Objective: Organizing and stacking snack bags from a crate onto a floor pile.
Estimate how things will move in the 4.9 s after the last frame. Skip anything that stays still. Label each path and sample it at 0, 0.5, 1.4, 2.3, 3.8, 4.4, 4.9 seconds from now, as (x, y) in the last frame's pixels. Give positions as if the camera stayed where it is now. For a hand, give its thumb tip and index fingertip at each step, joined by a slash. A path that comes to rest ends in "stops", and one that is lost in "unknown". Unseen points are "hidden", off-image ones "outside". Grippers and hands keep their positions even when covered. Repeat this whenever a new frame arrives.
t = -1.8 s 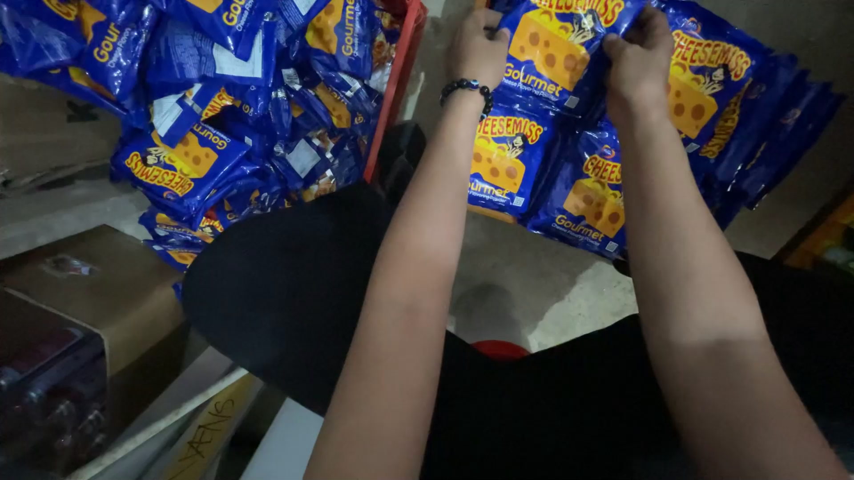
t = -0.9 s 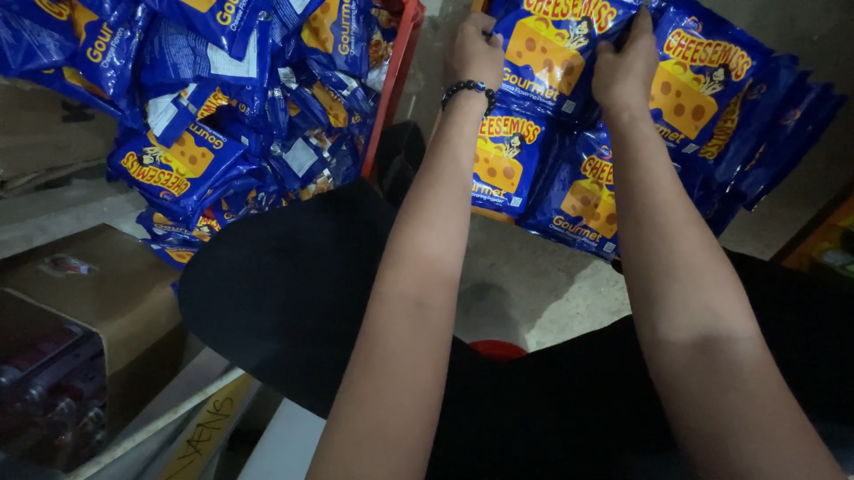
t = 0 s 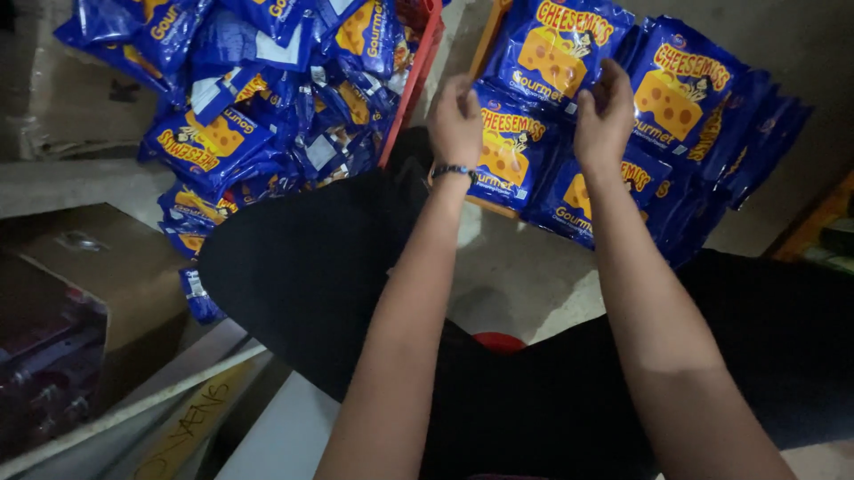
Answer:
blue Cheesemiss snack bag: (207, 141) (207, 141) (207, 141) (207, 141) (329, 137) (358, 153) (371, 161)
left hand: (472, 90)/(467, 75) (456, 160)/(449, 149) (453, 203)/(447, 197) (409, 195)/(402, 192) (354, 169)/(350, 159) (388, 185)/(393, 189) (323, 167)/(313, 166)
right hand: (583, 93)/(605, 61) (510, 161)/(507, 153) (489, 222)/(491, 217) (462, 202)/(461, 204) (349, 168)/(354, 161) (379, 174)/(390, 153) (398, 177)/(401, 166)

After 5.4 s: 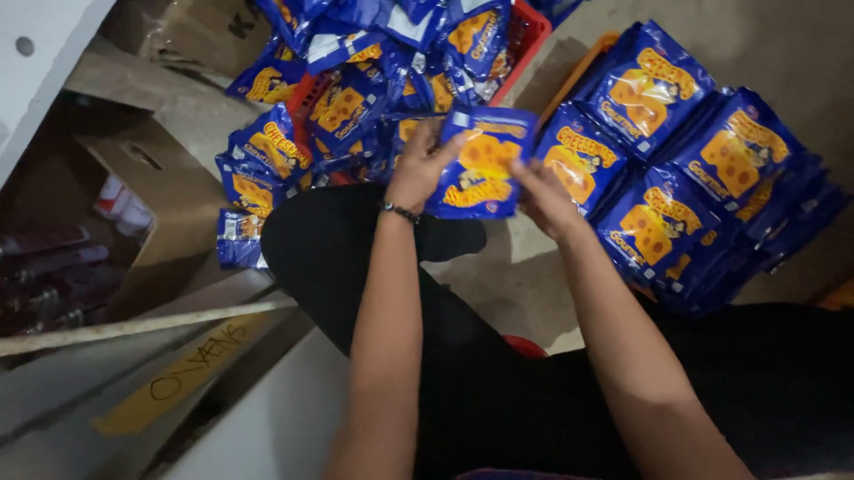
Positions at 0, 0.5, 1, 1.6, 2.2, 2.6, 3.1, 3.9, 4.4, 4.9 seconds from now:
blue Cheesemiss snack bag: (484, 164) (589, 211) (635, 218) (630, 212) (599, 241) (637, 197) (629, 201) (622, 216) (582, 171) (574, 172)
left hand: (458, 138)/(453, 127) (572, 147)/(577, 150) (641, 162)/(644, 166) (649, 185)/(642, 181) (636, 160)/(618, 168) (614, 144)/(626, 147) (614, 154)/(624, 158) (609, 175)/(603, 164) (588, 166)/(582, 143) (583, 164)/(573, 140)
right hand: (514, 164)/(505, 165) (639, 175)/(634, 168) (702, 191)/(698, 177) (681, 214)/(684, 201) (615, 235)/(610, 231) (698, 197)/(686, 186) (701, 188)/(693, 178) (659, 207)/(651, 193) outside outside

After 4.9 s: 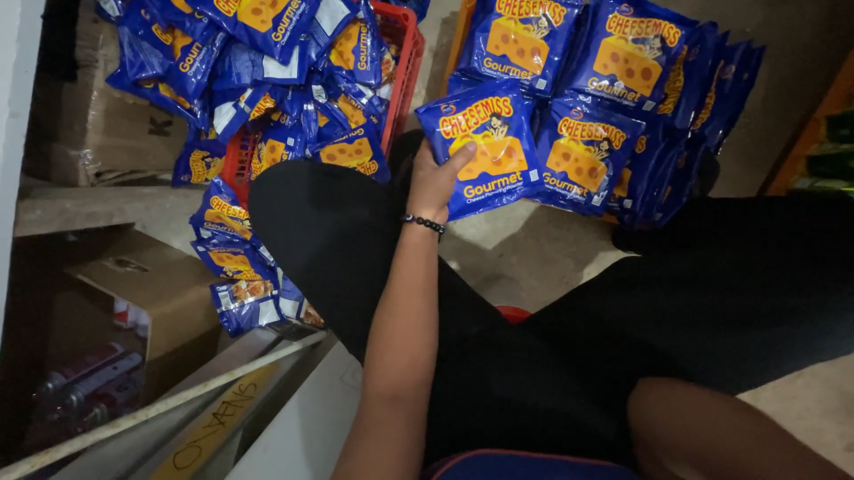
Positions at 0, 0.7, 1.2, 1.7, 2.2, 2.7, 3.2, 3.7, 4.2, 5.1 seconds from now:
blue Cheesemiss snack bag: (483, 151) (478, 181) (482, 185) (465, 173) (498, 114) (497, 115) (500, 118) (499, 119) stops
left hand: (472, 146)/(459, 126) (463, 161)/(444, 147) (453, 166)/(455, 170) (428, 152)/(423, 148) (463, 104)/(456, 83) (485, 125)/(448, 80) (501, 147)/(460, 91) (500, 148)/(459, 92) (499, 149)/(458, 94) (496, 154)/(455, 100)
right hand: (792, 170)/(817, 123) (511, 162)/(515, 156) (513, 170)/(503, 167) (485, 183)/(488, 158) (533, 139)/(541, 102) (527, 146)/(527, 111) (529, 152)/(529, 115) (526, 154)/(533, 115) (526, 155)/(533, 116) (518, 162)/(529, 125)

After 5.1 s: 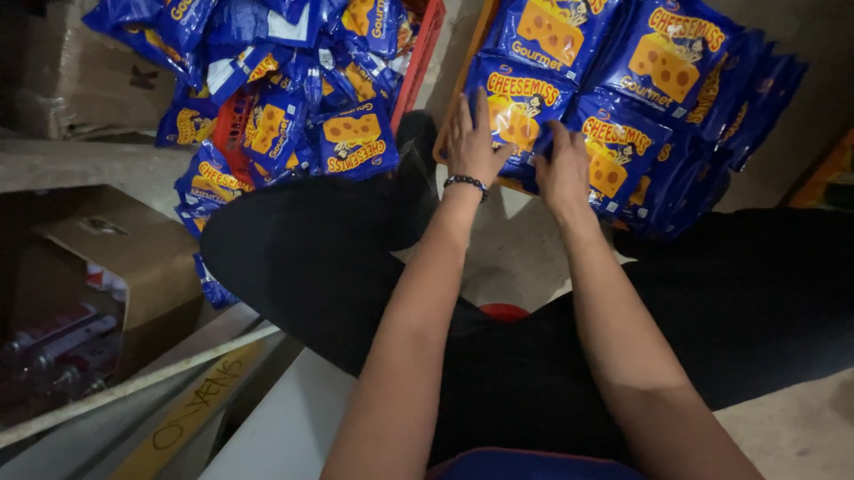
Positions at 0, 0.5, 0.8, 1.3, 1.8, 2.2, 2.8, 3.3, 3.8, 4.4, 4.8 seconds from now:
blue Cheesemiss snack bag: (518, 115) (495, 106) stops
blue Cheesemiss snack bag: (354, 137) (354, 137) (354, 137) (360, 140) (370, 133) (386, 130) (387, 125) (413, 131) (454, 172) (478, 191) (490, 183)
left hand: (514, 148)/(477, 85) (483, 160)/(448, 121) (392, 132)/(376, 123) (318, 137)/(316, 135) (328, 142)/(328, 147) (340, 129)/(344, 143) (353, 121)/(340, 115) (356, 137)/(356, 115) (427, 147)/(432, 131) (443, 137)/(437, 132) (414, 126)/(416, 149)
right hand: (538, 160)/(554, 121) (522, 145)/(528, 127) (493, 137)/(491, 132) (413, 143)/(409, 134) (399, 144)/(399, 120) (408, 142)/(404, 129) (408, 147)/(406, 134) (406, 118)/(410, 100) (437, 189)/(452, 159) (469, 179)/(482, 175) (499, 165)/(492, 152)

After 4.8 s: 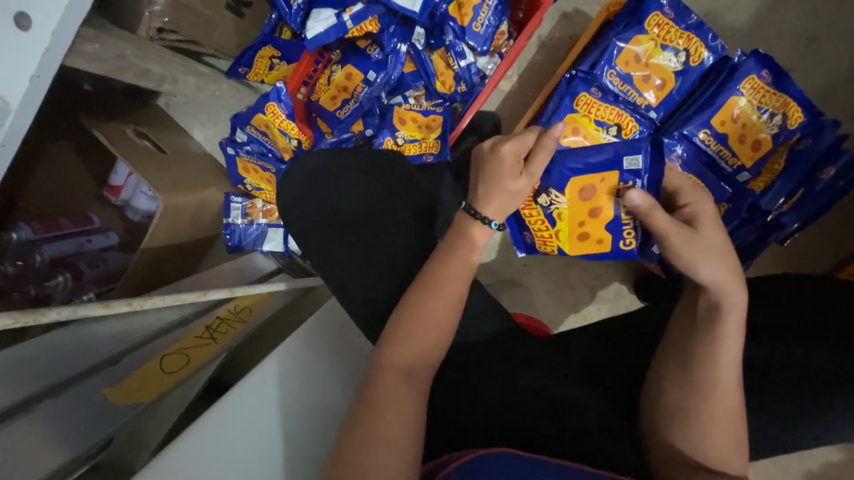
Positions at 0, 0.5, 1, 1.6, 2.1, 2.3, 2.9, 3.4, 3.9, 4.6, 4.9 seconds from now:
blue Cheesemiss snack bag: (582, 207) (615, 145) (578, 149) (569, 171) (577, 174) (581, 173) (558, 170) (603, 123) (656, 72) (651, 65) (649, 70)
left hand: (559, 132)/(541, 155) (543, 139)/(556, 153) (546, 151)/(552, 124) (542, 136)/(525, 140) (563, 156)/(546, 158) (570, 174)/(558, 148) (546, 143)/(539, 133) (593, 87)/(588, 85) (650, 21)/(651, 10) (648, 14)/outside (642, 20)/outside
right hand: (628, 191)/(617, 177) (631, 160)/(650, 134) (653, 153)/(630, 141) (606, 160)/(602, 151) (621, 158)/(610, 151) (630, 155)/(628, 144) (599, 171)/(607, 153) (659, 130)/(666, 109) (723, 70)/(739, 50) (711, 70)/(750, 47) (715, 75)/(768, 37)

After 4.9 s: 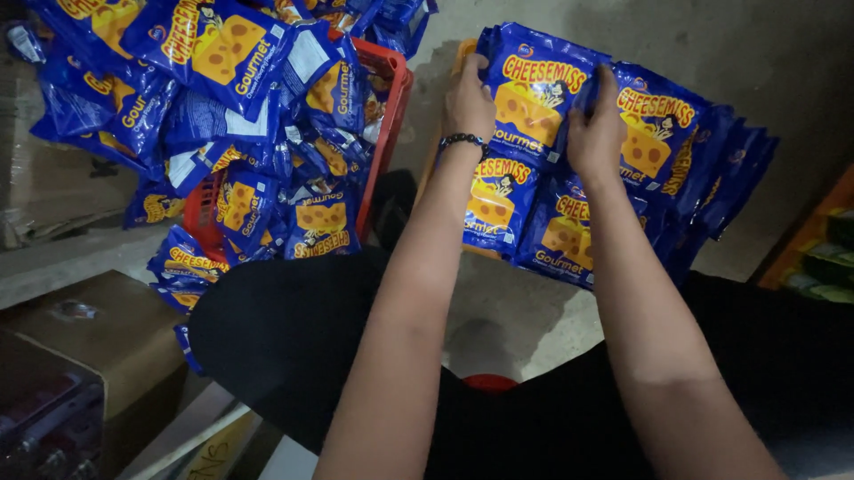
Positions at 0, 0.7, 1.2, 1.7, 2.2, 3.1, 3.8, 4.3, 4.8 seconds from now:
blue Cheesemiss snack bag: (532, 99) (538, 99) (521, 83) stops
blue Cheesemiss snack bag: (322, 225) (322, 225) (322, 225) (322, 225) (320, 225) (324, 227) (339, 229) (428, 237) (450, 294)
left hand: (485, 85)/(483, 61) (505, 140)/(499, 91) (477, 163)/(455, 117) (406, 210)/(377, 195) (303, 244)/(290, 239) (272, 243)/(249, 250) (278, 247)/(270, 215) (344, 279)/(344, 246) (435, 282)/(412, 241)
right hand: (577, 111)/(610, 65) (543, 147)/(571, 101) (542, 154)/(565, 111) (440, 233)/(439, 202) (403, 257)/(396, 242) (339, 243)/(335, 225) (327, 251)/(328, 235) (423, 255)/(430, 234) (423, 296)/(438, 273)

